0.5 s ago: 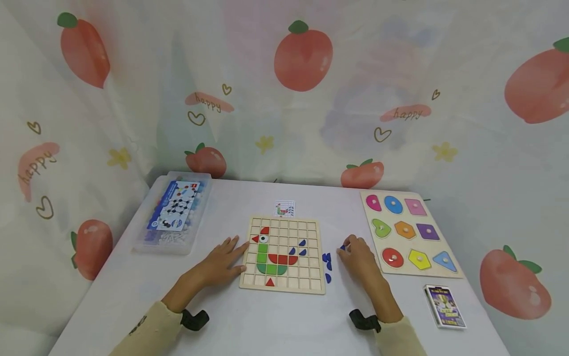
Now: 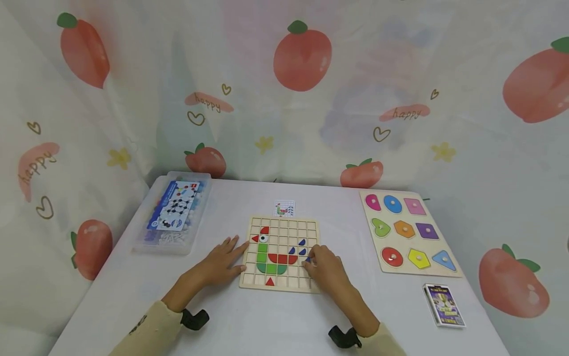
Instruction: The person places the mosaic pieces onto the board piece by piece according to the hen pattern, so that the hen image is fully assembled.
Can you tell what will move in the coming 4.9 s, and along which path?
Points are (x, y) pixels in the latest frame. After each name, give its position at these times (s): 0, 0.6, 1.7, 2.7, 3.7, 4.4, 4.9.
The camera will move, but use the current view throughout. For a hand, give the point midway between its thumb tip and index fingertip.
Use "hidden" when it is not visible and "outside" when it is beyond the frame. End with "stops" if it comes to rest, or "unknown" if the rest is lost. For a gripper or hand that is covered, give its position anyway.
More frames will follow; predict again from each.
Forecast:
blue semicircle mosaic piece: hidden hidden (328, 255) (324, 242) (313, 242) stops
right hand: (316, 260) (311, 261) (341, 253) (334, 245) (325, 244) (338, 255) (339, 251)

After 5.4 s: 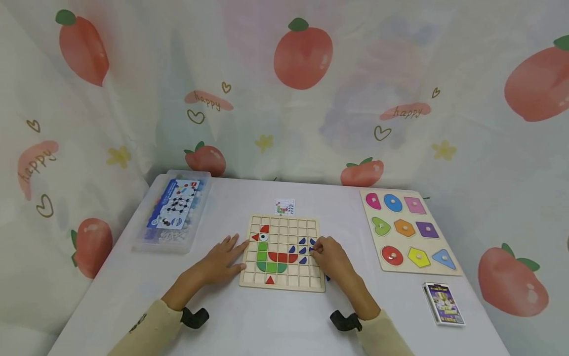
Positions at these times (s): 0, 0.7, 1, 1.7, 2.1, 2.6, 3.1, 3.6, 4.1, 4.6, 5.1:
blue semicircle mosaic piece: (329, 264) (329, 264) (329, 264) (335, 258) (329, 254) (313, 259) stops
blue semicircle mosaic piece: (327, 278) (327, 278) (327, 278) (327, 278) (327, 278) (327, 278) (327, 278) (327, 278) (330, 276) (332, 269) (341, 265)
right hand: (323, 251) (326, 252) (337, 252) (344, 260) (338, 257) (323, 260) (323, 262) (334, 260) (339, 273) (343, 273) (353, 263)

